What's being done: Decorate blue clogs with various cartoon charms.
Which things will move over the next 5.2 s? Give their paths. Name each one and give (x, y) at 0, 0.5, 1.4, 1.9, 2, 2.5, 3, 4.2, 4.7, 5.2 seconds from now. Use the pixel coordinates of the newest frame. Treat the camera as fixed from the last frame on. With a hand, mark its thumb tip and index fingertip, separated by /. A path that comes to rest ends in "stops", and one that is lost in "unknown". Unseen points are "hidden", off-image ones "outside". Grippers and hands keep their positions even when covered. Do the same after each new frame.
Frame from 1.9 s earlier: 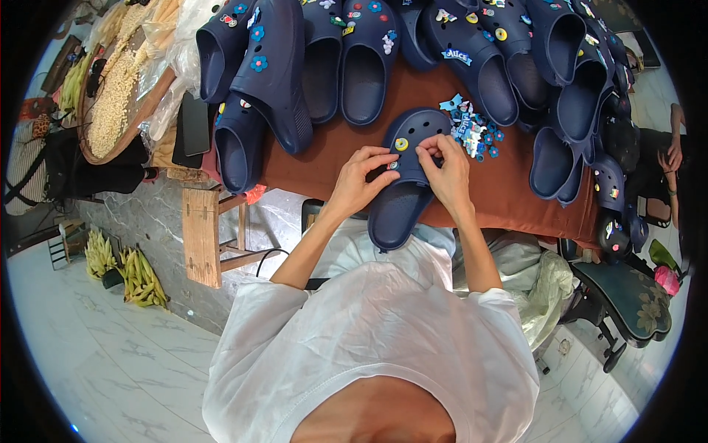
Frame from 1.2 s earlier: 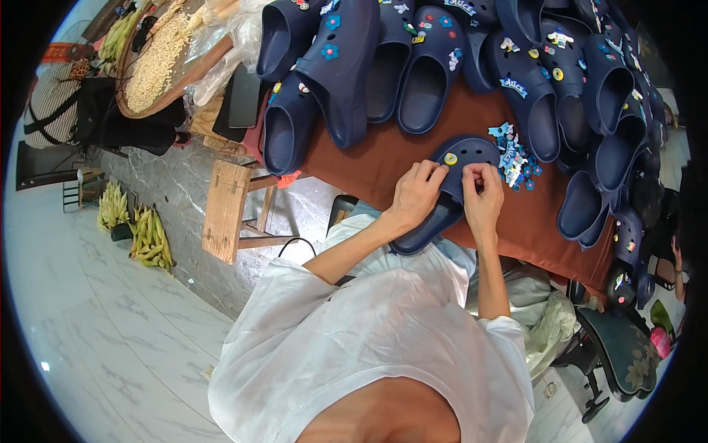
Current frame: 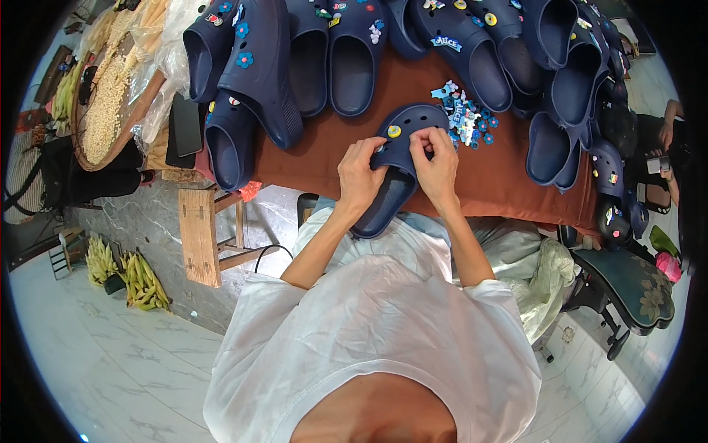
navy blue clog: (398, 168) (396, 168) (400, 167) (400, 167) (398, 169) (401, 167) (398, 164) (397, 164) (400, 163) (362, 117)
round yellow charm: (394, 131) (394, 131) (394, 131) (394, 131) (394, 131) (394, 131) (394, 131) (428, 116) (493, 132) (493, 132)
small blue and white charm: (379, 147) (382, 151) (382, 146) (419, 131) (426, 129) (459, 117) hidden hidden hidden hidden
left hand: (381, 162)/(383, 141) (377, 169)/(374, 149) (380, 165)/(367, 149) (380, 166)/(377, 154) (378, 164)/(376, 152) (382, 165)/(380, 148) (394, 196)/(390, 184) (388, 149)/(401, 140) (415, 177)/(416, 166) (369, 141)/(366, 120)
right hand: (414, 139)/(417, 142) (409, 140)/(412, 132) (384, 150)/(388, 143) (388, 146)/(395, 143) (387, 143)/(395, 140) (452, 121)/(457, 120) (450, 125)/(454, 118) (423, 121)/(432, 113) (490, 137)/(498, 127) (411, 153)/(413, 141)

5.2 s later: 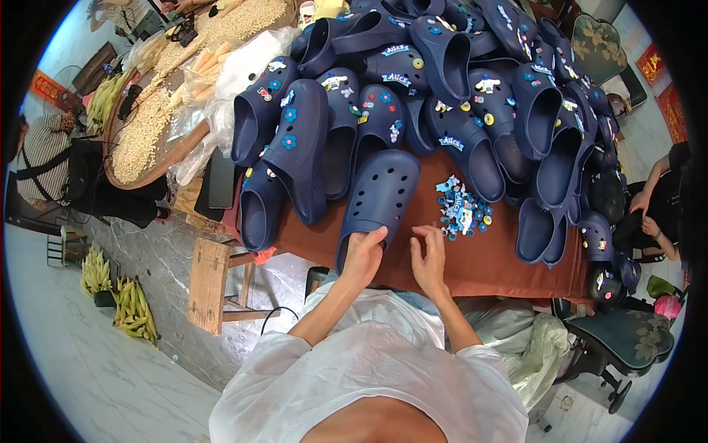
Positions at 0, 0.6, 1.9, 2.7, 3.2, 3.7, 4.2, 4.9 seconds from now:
navy blue clog: (377, 206) (351, 186) stops
navy blue clog: (535, 228) (535, 228) (537, 226) (534, 240) (524, 242) (517, 252) (486, 275) (453, 254)
small yellow charm: hidden hidden hidden hidden (517, 203) (511, 217) (481, 245) hidden
left hand: (381, 227)/(380, 208) (350, 204)/(356, 191) (455, 217)/(459, 196) (532, 227)/(530, 190) (505, 230)/(519, 193) (504, 219)/(516, 195) (487, 254)/(494, 239) (426, 228)/(430, 224)
right hand: (415, 240)/(417, 229) (378, 225)/(390, 202) (521, 249)/(523, 250) (500, 265)/(505, 261) (477, 268)/(495, 265) (486, 276)/(501, 271) (454, 301)/(470, 296) (426, 291)/(442, 273)

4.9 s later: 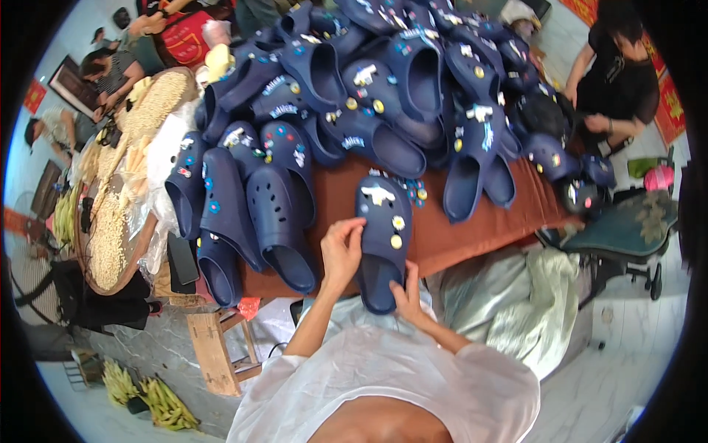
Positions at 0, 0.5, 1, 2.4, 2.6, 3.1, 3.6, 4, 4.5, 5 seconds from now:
navy blue clog: (383, 240) (364, 247) (365, 247) (369, 247) (369, 245) (362, 236) (358, 237) stops
round yellow and white charm: (398, 223) (398, 223) (398, 223) (374, 205) hidden hidden hidden hidden hidden hidden
round pale yellow charm: (396, 241) (396, 241) (396, 241) (396, 241) (396, 241) (396, 241) (396, 241) (396, 241) (396, 241) (376, 226)
left hand: (359, 228)/(362, 222) (341, 230)/(346, 226) (338, 219)/(343, 214) (366, 221)/(357, 199) (364, 222)/(359, 202) (393, 270)/(386, 255) (376, 232)/(365, 222) (377, 233)/(366, 223) (366, 236)/(368, 232) (366, 242)/(365, 235)
right hand: (393, 283)/(401, 261) (386, 271)/(392, 257) (394, 264)/(398, 250) (385, 218)/(391, 217) (388, 218)/(393, 217) (389, 216)/(394, 218) (376, 219)/(389, 226) (395, 204)/(388, 220) (388, 219)/(394, 219) (371, 230)/(382, 232)

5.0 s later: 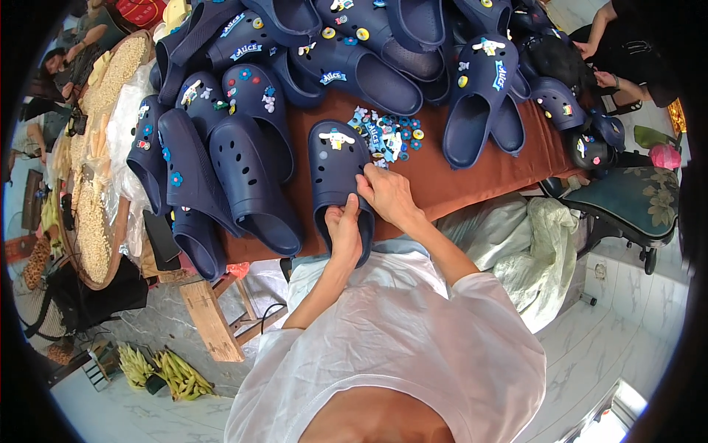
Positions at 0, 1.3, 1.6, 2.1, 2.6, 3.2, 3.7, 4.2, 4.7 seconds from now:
white cartoon puppy charm: (336, 138) (336, 138) (336, 138) (336, 138) (336, 138) (336, 138) (337, 147) (344, 140) (353, 144)
blue Alice lettering charm: hidden (354, 152) hidden hidden hidden (384, 122) hidden hidden hidden
left hand: (353, 193)/(351, 184) (331, 171)/(333, 155) (348, 191)/(342, 166) (351, 204)/(344, 173) (351, 200)/(349, 174) (347, 212)/(346, 184) (329, 170)/(339, 157) (328, 165)/(341, 149) unknown
right hand: (357, 179)/(371, 180) (338, 153)/(342, 147) (327, 167)/(346, 157) (330, 162)/(345, 154) (341, 151)/(347, 149) (383, 127)/(390, 123) (340, 154)/(355, 129) (348, 146)/(359, 123) (348, 145)/(364, 126)

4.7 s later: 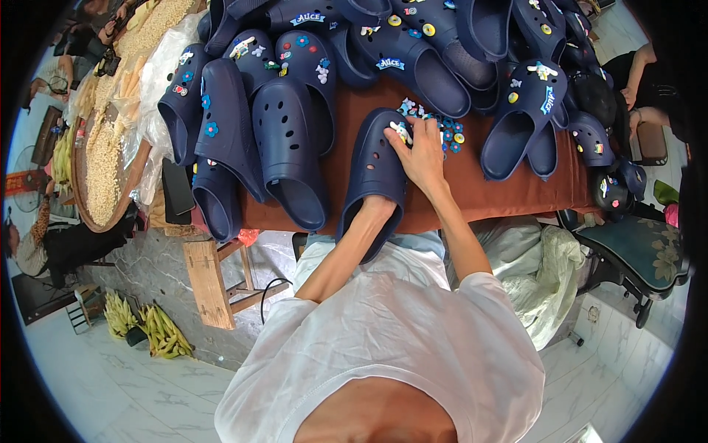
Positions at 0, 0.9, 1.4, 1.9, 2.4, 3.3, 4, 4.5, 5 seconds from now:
navy blue clog: (376, 177) (380, 175) (367, 100) (349, 74) (349, 70) (346, 79) stops
white cartoon puppy charm: (400, 132) (437, 119) stops
right hand: (392, 133)/(410, 118) (438, 131)/(445, 114) (398, 169)/(405, 143) (391, 125)/(392, 100) (393, 111)/(394, 92) (477, 176)/(483, 168) (451, 130)/(469, 115) (449, 124)/(467, 112) (482, 167)/(501, 156)

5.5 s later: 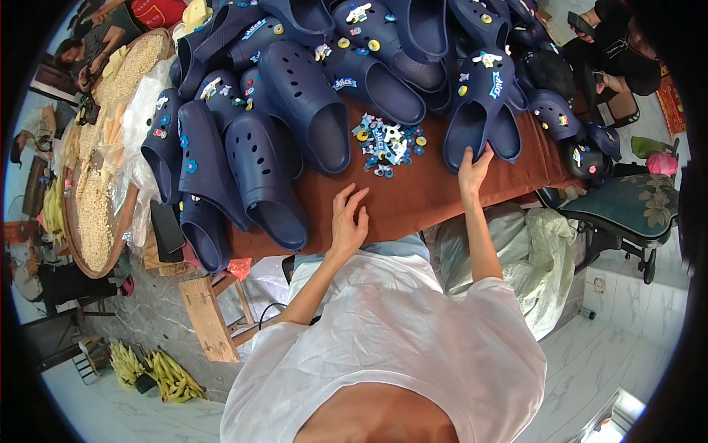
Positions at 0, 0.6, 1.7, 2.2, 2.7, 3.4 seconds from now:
navy blue clog with Alice charm: (478, 109) (439, 155) (401, 173) (399, 176) (398, 177) (393, 172)
left hand: (363, 210)/(366, 190) (364, 198)/(367, 178) (380, 187)/(379, 156) (379, 187)/(379, 159) (390, 204)/(388, 175) unknown
right hand: (466, 147)/(483, 140) (427, 202)/(439, 192) (394, 215)/(410, 194) (388, 211)/(404, 190) (390, 204)/(406, 185) (391, 204)/(405, 186)

